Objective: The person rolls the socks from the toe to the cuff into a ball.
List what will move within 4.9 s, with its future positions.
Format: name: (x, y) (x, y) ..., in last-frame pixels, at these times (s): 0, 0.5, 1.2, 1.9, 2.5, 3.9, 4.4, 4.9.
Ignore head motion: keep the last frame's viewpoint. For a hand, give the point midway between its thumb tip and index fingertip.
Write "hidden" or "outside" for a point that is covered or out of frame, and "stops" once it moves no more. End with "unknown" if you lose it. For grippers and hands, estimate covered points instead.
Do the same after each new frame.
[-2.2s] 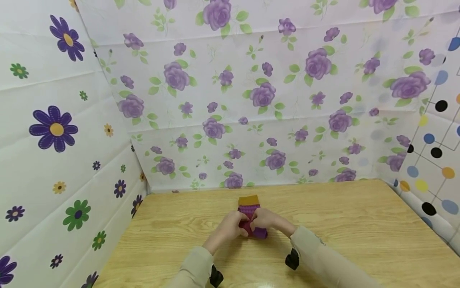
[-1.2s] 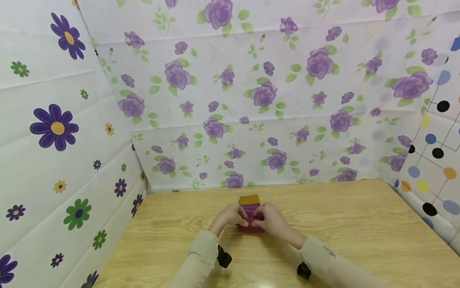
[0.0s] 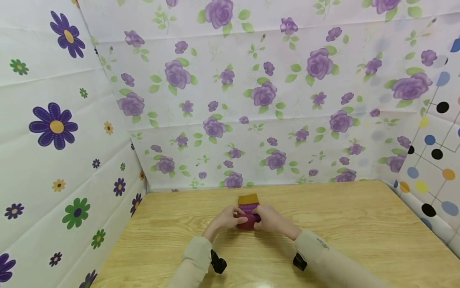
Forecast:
pair of purple socks with mustard cuffs: (249, 212) (249, 212) (252, 217) (253, 217) (253, 216) (251, 214) (252, 217) (252, 223)
left hand: (243, 216) (243, 215) (244, 218) (246, 219) (247, 220) (247, 217) (249, 223) (247, 230)

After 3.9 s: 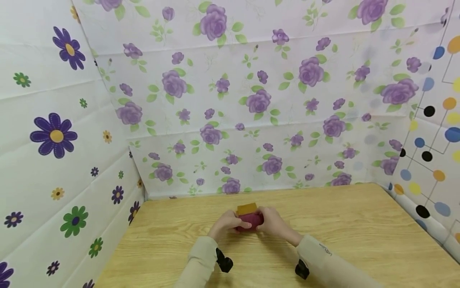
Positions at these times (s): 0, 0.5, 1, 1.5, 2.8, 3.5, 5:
pair of purple socks with mustard cuffs: (249, 218) (250, 222) (249, 227) (251, 229) (254, 223) (252, 219) (250, 218)
left hand: (245, 222) (247, 227) (245, 235) (243, 230) (249, 222) (248, 214) (248, 209)
right hand: (252, 219) (252, 225) (252, 231) (253, 226) (256, 216) (250, 207) (249, 219)

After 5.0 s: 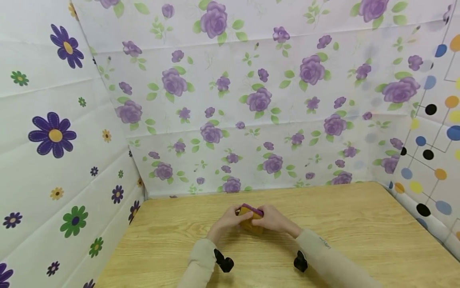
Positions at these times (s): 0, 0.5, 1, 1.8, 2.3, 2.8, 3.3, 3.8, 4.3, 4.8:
pair of purple socks with mustard cuffs: (251, 218) (252, 206) (254, 204) (251, 207) (254, 208) (256, 209) (256, 215) (261, 226) (262, 229) (260, 224)
left hand: (249, 208) (248, 202) (248, 199) (242, 198) (249, 201) (255, 203) (253, 209) (257, 229) (259, 223) (257, 214)
right hand: (249, 218) (248, 205) (252, 198) (251, 202) (256, 201) (257, 203) (261, 196) (255, 208) (257, 216) (259, 203)

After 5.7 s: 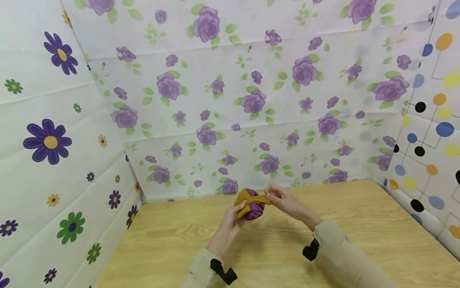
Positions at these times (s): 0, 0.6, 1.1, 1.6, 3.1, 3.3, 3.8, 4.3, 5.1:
pair of purple socks with mustard cuffs: (251, 205) (243, 194) (250, 197) (255, 205) (250, 212) (248, 214) (252, 211) (246, 209) (253, 216)
left hand: (244, 199) (236, 188) (244, 193) (255, 202) (244, 199) (241, 201) (247, 201) (243, 200) (254, 215)
right hand: (264, 196) (248, 206) (255, 195) (259, 198) (252, 205) (249, 208) (253, 204) (256, 212) (257, 208)

